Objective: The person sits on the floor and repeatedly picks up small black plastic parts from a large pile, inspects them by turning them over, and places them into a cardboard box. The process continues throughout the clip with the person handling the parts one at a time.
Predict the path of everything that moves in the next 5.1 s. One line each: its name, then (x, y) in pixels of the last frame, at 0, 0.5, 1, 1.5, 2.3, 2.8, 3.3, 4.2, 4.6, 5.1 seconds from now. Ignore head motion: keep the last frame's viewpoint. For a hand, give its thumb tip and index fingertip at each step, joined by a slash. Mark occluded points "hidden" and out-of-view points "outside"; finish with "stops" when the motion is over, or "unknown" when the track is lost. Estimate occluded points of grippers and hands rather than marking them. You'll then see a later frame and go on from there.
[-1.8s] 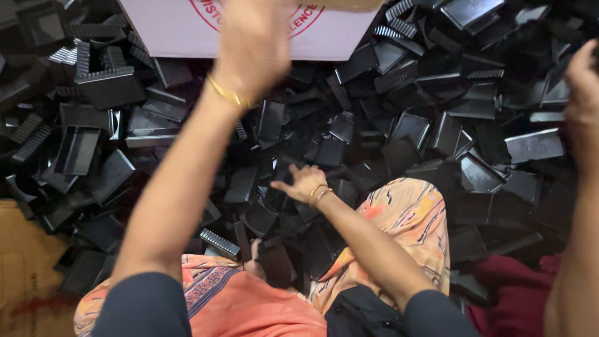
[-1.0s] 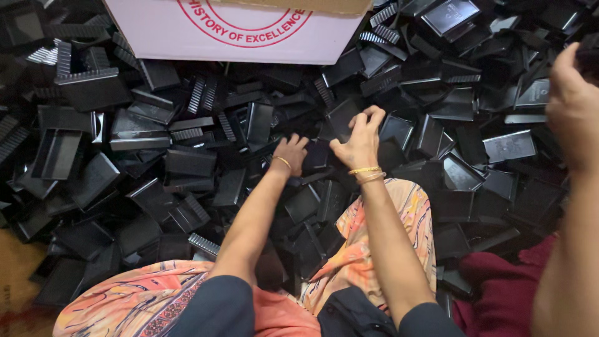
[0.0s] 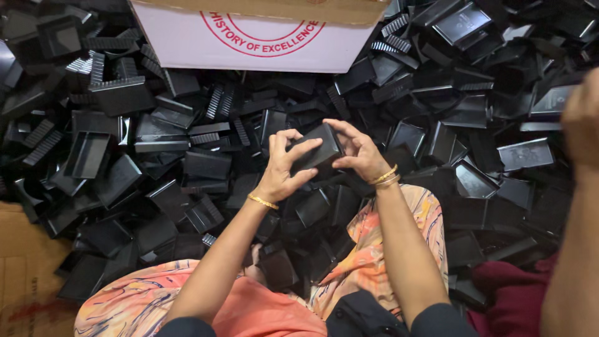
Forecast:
black plastic case: hidden hidden hidden (316, 149) (326, 144) (316, 127) hidden hidden hidden hidden
black plastic case: hidden hidden hidden (301, 187) (320, 161) (339, 175) (247, 206) (238, 185) (238, 184) (261, 180)
left hand: (314, 175)/(316, 143) (294, 157)/(300, 135) unknown
right hand: (331, 169)/(325, 121) (329, 146)/(329, 119) (323, 176)/(306, 156) (316, 168)/(318, 137) (346, 127)/(319, 116) (327, 122)/(332, 104) unknown

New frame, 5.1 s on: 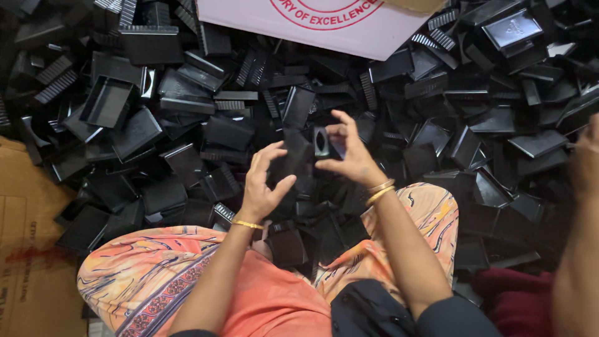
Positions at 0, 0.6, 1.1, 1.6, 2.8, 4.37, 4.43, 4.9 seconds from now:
black plastic case: (290, 157) (259, 142) (245, 150) (286, 166) hidden hidden hidden hidden
black plastic tray: hidden hidden (269, 182) (301, 155) hidden hidden hidden hidden
black plastic case: hidden hidden hidden hidden hidden (338, 145) (338, 143) (333, 133)
left hand: (293, 178)/(282, 153) (265, 162)/(246, 140) (247, 167)/(231, 145) (291, 190)/(287, 164) unknown
right hand: (319, 166)/(331, 115) (303, 161)/(299, 132) (283, 193)/(270, 170) (296, 192)/(294, 129) (297, 173)/(300, 155) (356, 153)/(371, 100) (361, 140)/(375, 99) (349, 126)/(346, 115)

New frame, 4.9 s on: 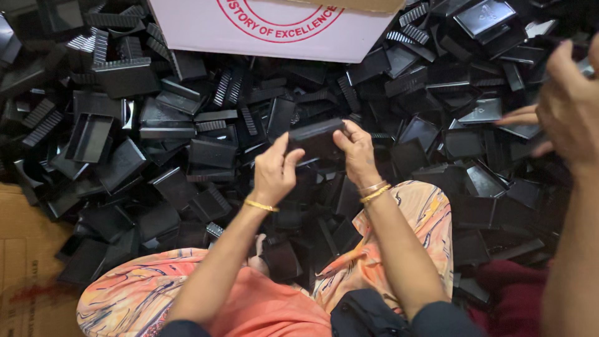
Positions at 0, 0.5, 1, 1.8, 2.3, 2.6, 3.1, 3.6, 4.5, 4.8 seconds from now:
black plastic case: hidden hidden (301, 173) (314, 137) (310, 143) (312, 144) (312, 147) (310, 143) hidden hidden
black plastic tray: hidden hidden (298, 208) (324, 122) (324, 130) (327, 134) (328, 139) (327, 135) hidden hidden
right hand: (332, 130)/(329, 119) (288, 192)/(292, 168) (310, 203)/(312, 190) (323, 144)/(317, 126) (329, 161)/(327, 109) (330, 165)/(327, 109) (333, 162)/(332, 106) (326, 167)/(328, 111) (296, 178)/(300, 145) (303, 158)/(312, 120)

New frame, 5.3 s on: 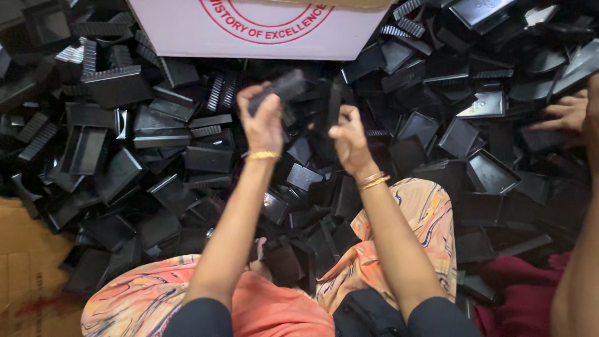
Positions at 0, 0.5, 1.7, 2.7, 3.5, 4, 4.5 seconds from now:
black plastic case: (278, 92) (317, 115) hidden hidden hidden hidden hidden
black plastic tray: (331, 108) (335, 121) hidden hidden hidden hidden hidden
black ribbed plastic case: hidden hidden hidden (249, 161) (283, 153) (295, 133) hidden
left hand: (272, 102)/(257, 91) (318, 147)/(311, 111) (267, 28)/(269, 23) (241, 159)/(248, 136) (296, 171)/(281, 142) (283, 156)/(275, 133) (238, 13)/outside
right hand: (334, 132)/(335, 110) (327, 143)/(339, 92) (304, 170)/(292, 145) (290, 153)/(291, 120) (304, 153)/(295, 119) (317, 133)/(312, 115) (311, 157)/(320, 138)

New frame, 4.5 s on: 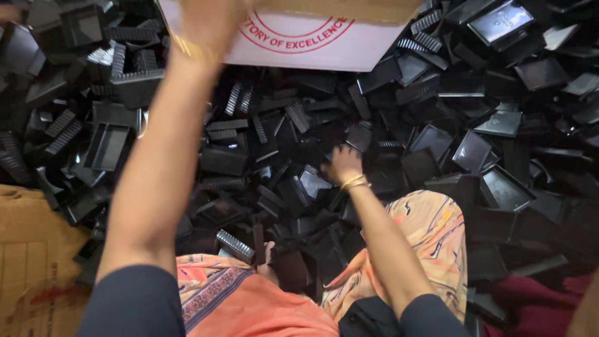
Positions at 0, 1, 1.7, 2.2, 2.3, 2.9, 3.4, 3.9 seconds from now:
black ribbed plastic case: hidden (267, 146) (263, 170) (290, 163) (291, 162) (310, 137) hidden hidden
black plastic tray: hidden hidden hidden hidden hidden hidden (291, 152) (370, 141)
left hand: (263, 24)/(273, 3) (251, 166)/(258, 150) (270, 193)/(258, 161) (294, 187)/(286, 153) (294, 185)/(287, 153) (291, 149)/(289, 125) (279, 85)/(283, 81) (298, 157)/(298, 148)
right hand: (322, 165)/(332, 146) (311, 183)/(298, 174) (295, 194)/(285, 155) (304, 175)/(313, 119) (305, 172)/(313, 118) (319, 139)/(324, 126) (302, 173)/(301, 153) (375, 140)/(393, 109)

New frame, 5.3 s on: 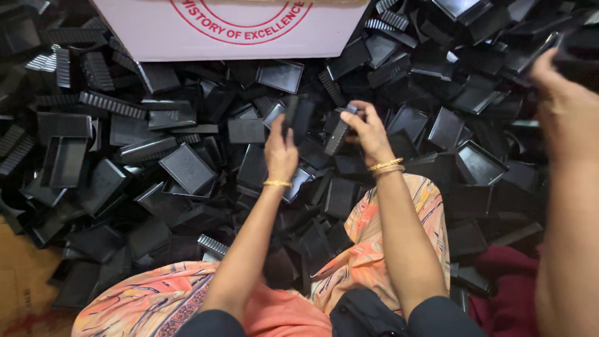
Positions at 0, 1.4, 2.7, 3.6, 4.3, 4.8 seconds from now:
black ribbed plastic case: hidden hidden (281, 140) (292, 145) (306, 130) hidden
left hand: (300, 129)/(291, 113) (259, 28)/(252, 12) (278, 144)/(278, 124) (299, 173)/(291, 139) (290, 145)/(283, 123) (239, 26)/(251, 1)
right hand: (344, 116)/(349, 104) (349, 176)/(337, 145) (321, 161)/(314, 118) (310, 164)/(313, 105) (317, 137)/(321, 112) (318, 184)/(331, 158)

